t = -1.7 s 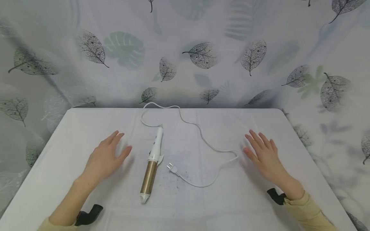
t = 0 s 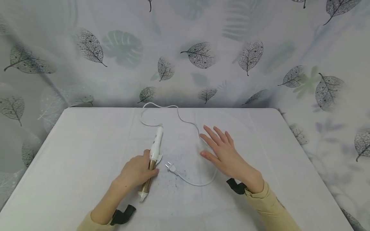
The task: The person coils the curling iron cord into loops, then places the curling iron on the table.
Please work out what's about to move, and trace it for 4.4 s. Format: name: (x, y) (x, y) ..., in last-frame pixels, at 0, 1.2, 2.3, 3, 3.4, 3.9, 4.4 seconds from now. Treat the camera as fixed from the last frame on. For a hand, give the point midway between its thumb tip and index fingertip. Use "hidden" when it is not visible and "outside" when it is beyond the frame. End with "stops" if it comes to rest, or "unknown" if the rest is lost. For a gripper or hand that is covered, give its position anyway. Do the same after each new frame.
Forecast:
white and gold curling iron with cord: (153, 159) (159, 150) (168, 153) (166, 147) stops
left hand: (154, 164) (160, 150) (172, 153) (166, 150) stops
right hand: (202, 144) (205, 142) (212, 133) (206, 133) (199, 139) (195, 142) (196, 152)

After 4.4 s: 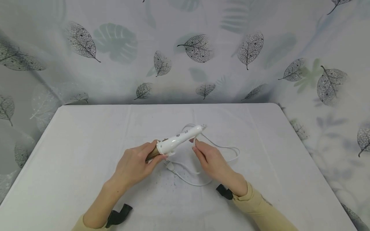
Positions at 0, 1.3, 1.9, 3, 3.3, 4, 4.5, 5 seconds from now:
white and gold curling iron with cord: (163, 147) (166, 161) (166, 161) (159, 147) (156, 143) (154, 142) (155, 143) (158, 150)
left hand: (163, 152) (164, 170) (166, 169) (160, 155) (156, 155) (155, 152) (155, 154) (157, 160)
right hand: (194, 151) (201, 150) (202, 146) (196, 149) (199, 144) (199, 146) (199, 150) (199, 152)

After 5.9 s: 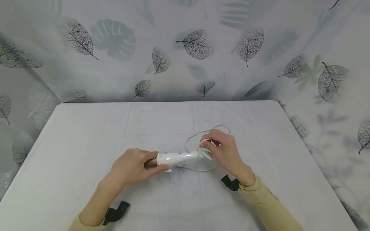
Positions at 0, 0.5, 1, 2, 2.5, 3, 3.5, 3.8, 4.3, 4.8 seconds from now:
white and gold curling iron with cord: (163, 160) (165, 165) (165, 160) (160, 145) (154, 142) (156, 144) (155, 143) (156, 145) (158, 147) (165, 156)
left hand: (160, 169) (163, 173) (166, 167) (162, 154) (155, 154) (156, 155) (155, 154) (157, 154) (157, 158) (162, 166)

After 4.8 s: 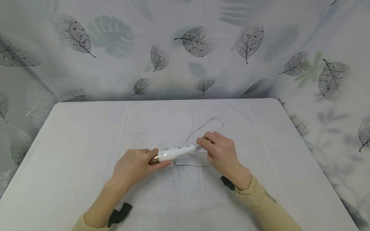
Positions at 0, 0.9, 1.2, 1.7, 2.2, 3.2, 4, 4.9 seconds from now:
white and gold curling iron with cord: (164, 155) (165, 160) (166, 163) (166, 161) (163, 152) (160, 146) (152, 140) (156, 149)
left hand: (161, 165) (162, 167) (165, 167) (167, 164) (164, 157) (163, 152) (156, 144) (157, 159)
right hand: (205, 142) (202, 146) (203, 149) (206, 144) (202, 142) (198, 141) (198, 140) (196, 147)

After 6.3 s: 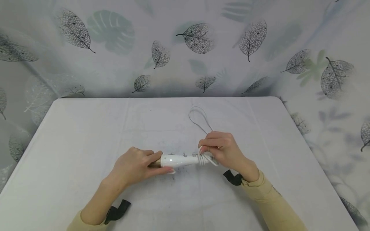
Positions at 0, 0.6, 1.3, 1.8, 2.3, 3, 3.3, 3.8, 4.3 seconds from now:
white and gold curling iron with cord: (166, 160) (167, 164) (165, 156) (164, 157) (163, 149) (157, 140) (156, 140) (155, 141) (151, 139)
left hand: (165, 169) (166, 169) (165, 159) (166, 160) (164, 154) (158, 151) (154, 151) (154, 151) (151, 149)
right hand: (201, 149) (205, 153) (202, 145) (205, 149) (200, 142) (195, 144) (197, 142) (198, 142) (201, 140)

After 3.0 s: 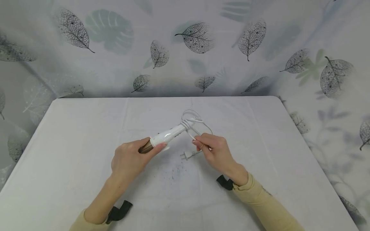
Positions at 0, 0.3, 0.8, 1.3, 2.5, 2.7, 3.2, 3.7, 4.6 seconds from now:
white and gold curling iron with cord: (157, 140) (155, 140) (154, 141) (150, 139) (165, 158) (167, 161) (170, 166) (168, 165) (164, 151)
left hand: (157, 151) (153, 151) (154, 151) (150, 149) (161, 167) (163, 170) (167, 172) (169, 169) (164, 156)
right hand: (195, 144) (196, 142) (198, 141) (200, 140) (200, 140) (200, 141) (202, 151) (205, 152) (200, 147)

